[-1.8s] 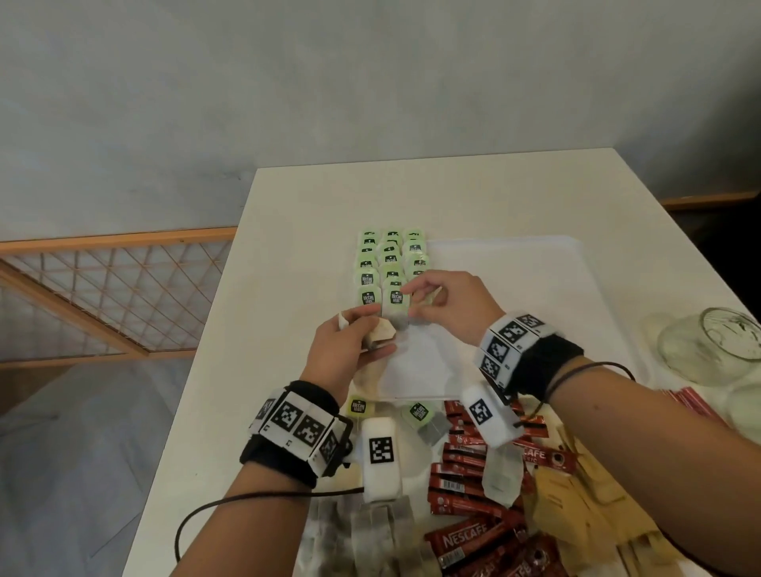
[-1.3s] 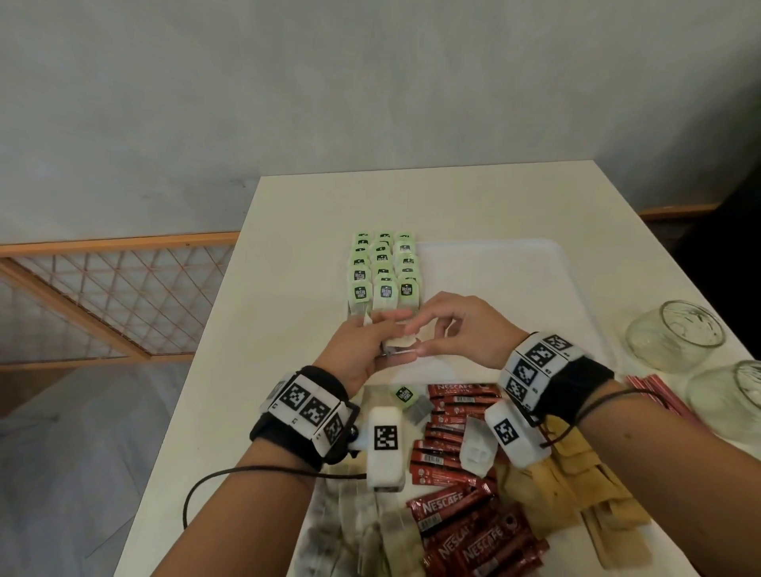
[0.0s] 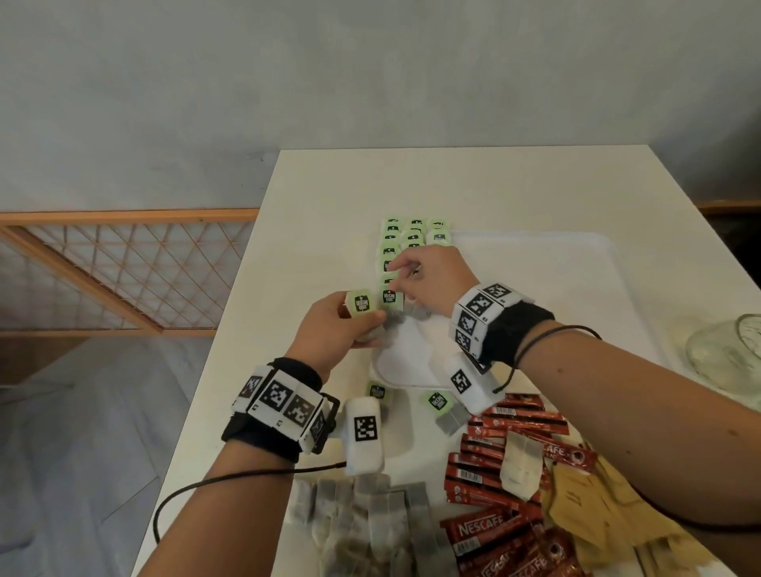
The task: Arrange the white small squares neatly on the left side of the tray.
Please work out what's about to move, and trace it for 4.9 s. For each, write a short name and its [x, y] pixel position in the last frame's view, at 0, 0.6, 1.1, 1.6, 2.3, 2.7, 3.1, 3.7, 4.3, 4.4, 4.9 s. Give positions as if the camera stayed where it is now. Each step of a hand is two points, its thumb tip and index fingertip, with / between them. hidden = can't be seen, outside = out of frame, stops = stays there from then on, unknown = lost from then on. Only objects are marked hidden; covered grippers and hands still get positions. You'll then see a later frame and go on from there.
white tea bag with green tag: [361, 303] [446, 318] [447, 305] [444, 295] stops
white tea bag with green tag: [444, 408] [444, 408] [444, 408] [444, 408] [444, 408] [491, 425] [476, 433] [489, 397] [450, 335] [428, 325] [370, 300]
white tea bag with green tag: [522, 464] [522, 464] [522, 464] [522, 464] [527, 460] [522, 476] [516, 493] [524, 449] [480, 347] [476, 342] [421, 319]
white tea bag with green tag: [377, 391] hidden hidden hidden [442, 425] [444, 430] [445, 419] [447, 401] [438, 334] [412, 322] [353, 294]
left hand: [380, 315]/[378, 305] [451, 330]/[434, 309] [426, 304]/[421, 291] [441, 364]/[439, 354] [460, 433]/[436, 400] [450, 443]/[442, 427] [451, 454]/[449, 427] [456, 423]/[445, 414] [451, 352]/[456, 339] [422, 339]/[431, 327] [363, 309]/[368, 309]
right hand: [393, 281]/[391, 271] [463, 315]/[461, 316] [460, 296]/[461, 297] [482, 339]/[478, 322] [531, 483]/[528, 474] [528, 471]/[529, 469] [506, 474]/[501, 463] [520, 431]/[517, 416] [483, 343]/[480, 322] [480, 339]/[474, 321] [426, 303]/[423, 301]

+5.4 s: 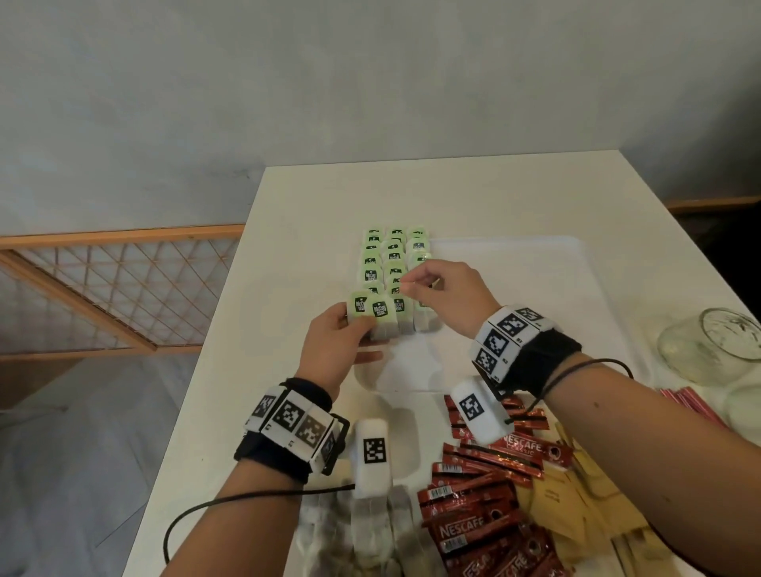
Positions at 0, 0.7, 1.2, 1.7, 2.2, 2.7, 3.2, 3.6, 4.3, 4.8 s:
white tea bag with green tag: [382, 312] [434, 325] [427, 315] stops
white tea bag with green tag: [360, 306] [367, 316] [379, 321] [376, 330] [372, 316] stops
white tea bag with green tag: hidden hidden hidden hidden hidden hidden [390, 505] [456, 518] [495, 464] [493, 389]
white tea bag with green tag: hidden hidden hidden hidden hidden hidden hidden hidden [406, 421] [466, 404]
left hand: [370, 319]/[375, 309] [361, 309]/[368, 327] [377, 313]/[375, 323] [372, 324]/[368, 342] [378, 340]/[365, 320] [385, 393]/[378, 371] [374, 513]/[370, 475] [444, 514]/[434, 456] [410, 433]/[406, 404] [484, 381]/[493, 381]
right hand: [403, 285]/[403, 282] [443, 312]/[445, 317] [430, 293]/[441, 290] [443, 315]/[438, 313] [438, 329]/[447, 313] [446, 384]/[447, 366] [465, 470]/[462, 450] [431, 503]/[423, 472] [486, 445]/[473, 421] [487, 392]/[487, 357]

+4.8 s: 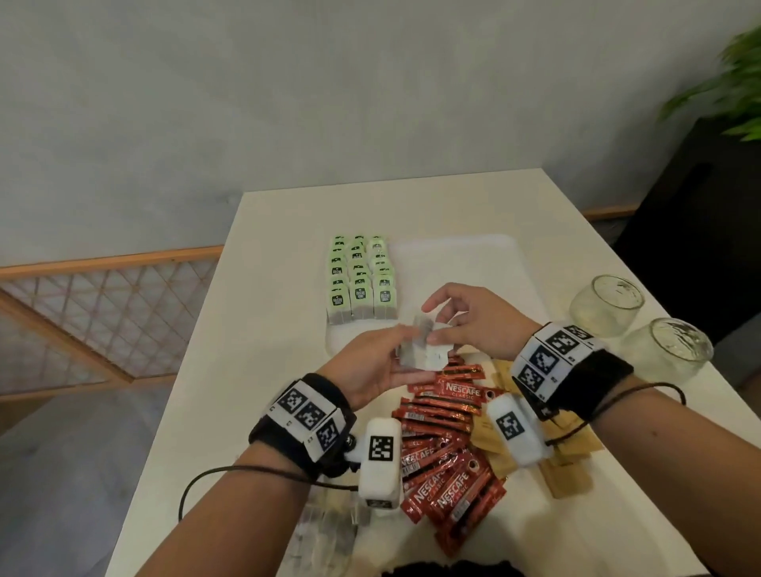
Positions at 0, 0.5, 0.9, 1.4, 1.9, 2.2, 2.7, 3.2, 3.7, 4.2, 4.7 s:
white tea bag with green tag: [424, 330] [404, 312] [387, 316] [383, 298] [382, 294] [381, 291] [381, 291] hidden hidden hidden [388, 306]
white tea bag with green tag: [411, 353] [371, 325] [342, 304] [347, 306] [390, 308] [395, 315] [388, 327] [369, 324] [364, 308] stops
white tea bag with green tag: hidden hidden [329, 309] [331, 308] [361, 302] [365, 307] [370, 314] [319, 314] [334, 313] [370, 310] [338, 326]
left hand: [422, 331]/[433, 336] [366, 321]/[366, 319] [330, 301]/[328, 303] [342, 308]/[343, 303] [367, 298]/[374, 311] [393, 298]/[392, 327] [382, 313]/[380, 327] [308, 302]/[330, 302] [336, 306]/[333, 298] [385, 315]/[367, 309] [334, 319]/[331, 319]
right hand: [426, 341]/[425, 315] [421, 327]/[416, 315] [392, 312]/[398, 315] [386, 293]/[395, 295] [390, 296]/[399, 300] [396, 301]/[403, 309] [392, 305]/[389, 305] [371, 302]/[374, 307] [363, 287]/[365, 285] [375, 302]/[381, 309] [394, 321]/[401, 309]

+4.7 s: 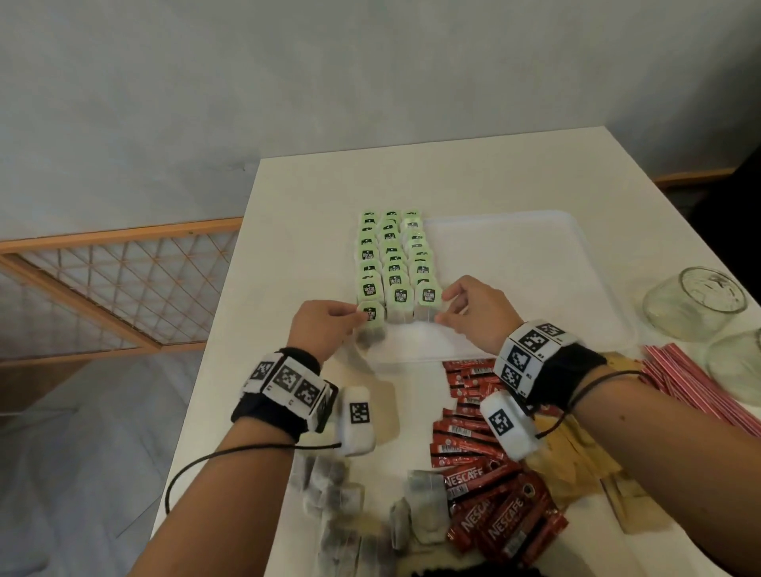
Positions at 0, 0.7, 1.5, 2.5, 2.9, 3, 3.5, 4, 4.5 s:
white tea bag with green tag: [371, 319] [371, 306] [371, 300] stops
white tea bag with green tag: hidden hidden [458, 491] [488, 440] [478, 426] [472, 426] [472, 420] [451, 346] [407, 321]
white tea bag with green tag: hidden hidden hidden hidden hidden hidden [410, 401] [379, 340] [361, 317]
left hand: [367, 312]/[363, 311] [369, 300]/[357, 290] [455, 489]/[439, 465] [396, 410]/[388, 378] [412, 416]/[387, 372] [419, 446]/[387, 380] [417, 407]/[402, 393] [382, 346]/[374, 340] [359, 321]/[360, 315]
right hand: [435, 315]/[443, 301] [430, 308]/[440, 287] [446, 506]/[448, 480] [484, 442]/[503, 441] [476, 428]/[475, 422] [471, 425]/[466, 417] [479, 423]/[482, 416] [461, 342]/[450, 332] [408, 310]/[413, 318]

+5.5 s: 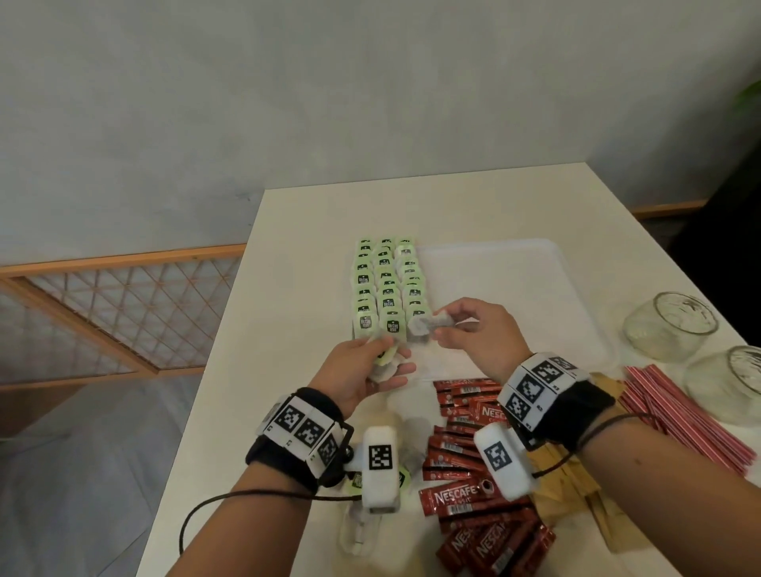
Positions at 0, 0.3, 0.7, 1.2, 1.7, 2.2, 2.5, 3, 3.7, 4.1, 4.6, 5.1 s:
white tea bag with green tag: [426, 322] [429, 342] [428, 347] [419, 332] hidden hidden hidden hidden hidden hidden [415, 327] [416, 329]
white tea bag with green tag: [384, 358] [394, 327] [389, 329] [358, 325] [388, 341] [419, 326] [420, 332] [373, 356] [365, 343] stops
white tea bag with green tag: hidden hidden hidden hidden hidden hidden hidden [327, 338] [357, 335] [387, 346] [390, 340] [390, 339]
left hand: [393, 337]/[407, 344] [415, 326]/[420, 331] [411, 328]/[418, 324] [368, 330]/[376, 325] [401, 346]/[404, 336] [414, 333]/[407, 339] [384, 325]/[382, 317] [324, 323]/[333, 312] [355, 322]/[360, 319] [383, 343]/[376, 359] [385, 343]/[379, 341] [373, 401]/[370, 379]
right hand: [434, 334]/[435, 317] [446, 354]/[418, 332] [438, 328]/[437, 334] [426, 316]/[427, 320] [399, 326]/[391, 308] [427, 328]/[428, 321] [419, 322]/[420, 326] [373, 348]/[371, 346] [363, 336]/[367, 331] [400, 334]/[402, 332] [420, 353]/[428, 335] [438, 417]/[439, 397]

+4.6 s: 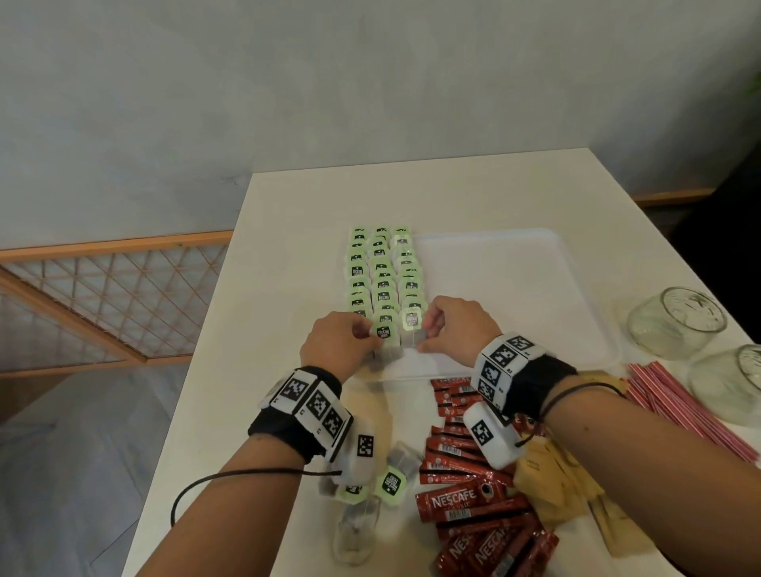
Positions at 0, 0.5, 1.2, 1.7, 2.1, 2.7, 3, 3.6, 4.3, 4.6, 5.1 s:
white tea bag with green tag: [396, 476] [396, 476] [406, 464] [442, 444] [465, 448] [446, 361] [424, 351] [416, 337] [432, 372] hidden hidden
white tea bag with green tag: [352, 490] [352, 490] [341, 509] outside [385, 538] [363, 401] [352, 362] [366, 336] [410, 352] [419, 344] [395, 357]
white tea bag: [356, 532] [356, 532] [356, 532] [356, 532] [383, 532] [374, 398] [371, 364] [385, 345] [392, 348] [382, 337] [349, 330]
left hand: [380, 339]/[374, 338] [368, 402]/[365, 379] [342, 483]/[336, 478] outside/[406, 538] [383, 522]/[385, 484] [369, 400]/[355, 400] [359, 361]/[353, 361] [371, 339]/[376, 335] [421, 357]/[407, 357] [405, 339]/[388, 347] [337, 330]/[346, 337]
right hand: [417, 350]/[426, 331] [437, 419]/[438, 399] [417, 471]/[419, 458] [434, 444]/[469, 459] [464, 446]/[482, 458] [456, 351]/[458, 353] [432, 339]/[430, 340] [420, 311]/[421, 306] [417, 338]/[414, 329] [415, 334]/[410, 316] [401, 349]/[401, 341]

